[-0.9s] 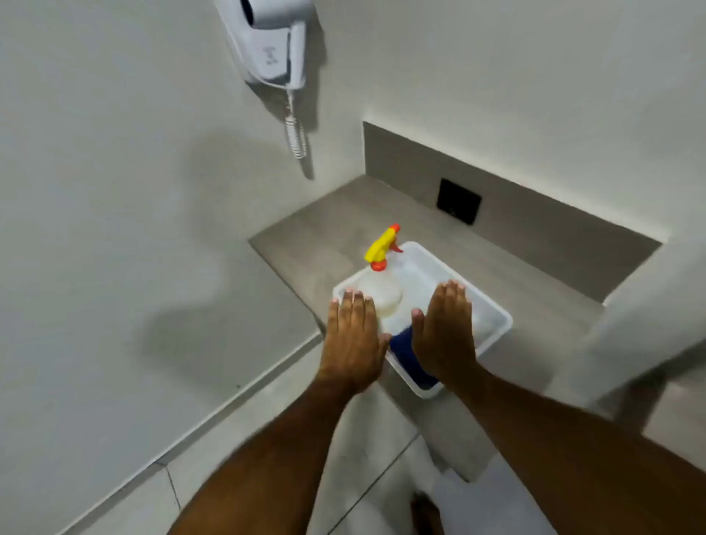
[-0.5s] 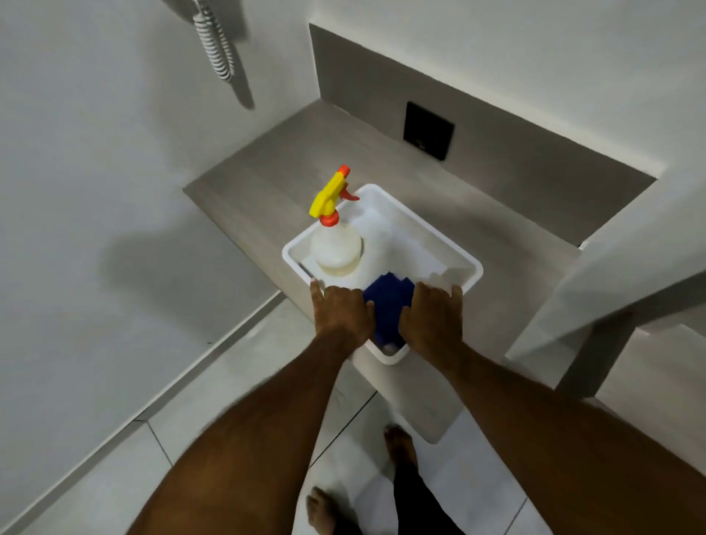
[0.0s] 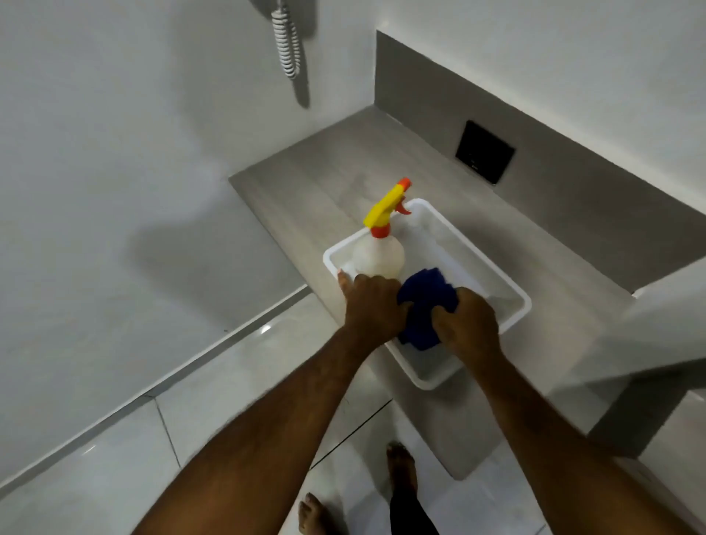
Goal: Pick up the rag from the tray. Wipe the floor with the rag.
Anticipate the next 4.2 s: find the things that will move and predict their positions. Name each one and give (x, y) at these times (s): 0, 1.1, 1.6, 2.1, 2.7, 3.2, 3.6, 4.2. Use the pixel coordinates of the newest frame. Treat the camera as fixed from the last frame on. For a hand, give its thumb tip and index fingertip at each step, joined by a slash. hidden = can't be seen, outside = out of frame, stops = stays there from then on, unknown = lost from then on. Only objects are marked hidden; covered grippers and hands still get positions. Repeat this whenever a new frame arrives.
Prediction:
blue rag: (425, 308) (342, 405) (316, 397) (306, 425) (328, 430) (343, 417) (338, 436) (314, 437)
left hand: (409, 298)/(400, 295) (303, 446)/(280, 419) (305, 453)/(272, 419) (304, 453)/(272, 418) (306, 454)/(285, 409) (307, 453)/(287, 405) (306, 452)/(287, 404) (302, 455)/(270, 429)
right hand: (436, 312)/(442, 307) (347, 403)/(351, 395) (313, 413)/(311, 396) (313, 439)/(299, 423) (341, 437)/(323, 430) (350, 429)/(338, 415) (350, 448)/(332, 435) (329, 456)/(308, 434)

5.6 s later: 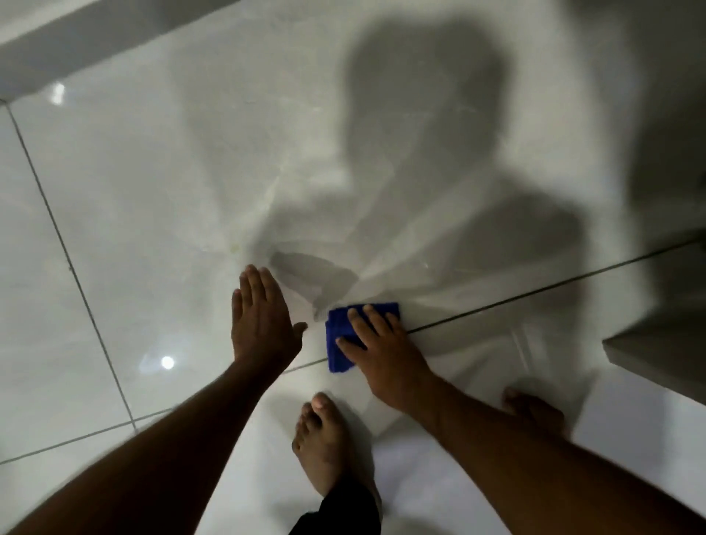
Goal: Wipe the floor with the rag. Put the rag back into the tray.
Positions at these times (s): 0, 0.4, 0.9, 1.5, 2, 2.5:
blue rag: (361, 334) (347, 387) hidden hidden hidden hidden
left hand: (308, 326)/(259, 270) (271, 366)/(345, 446) unknown
right hand: (366, 364)/(345, 336) (422, 486)/(355, 353) unknown

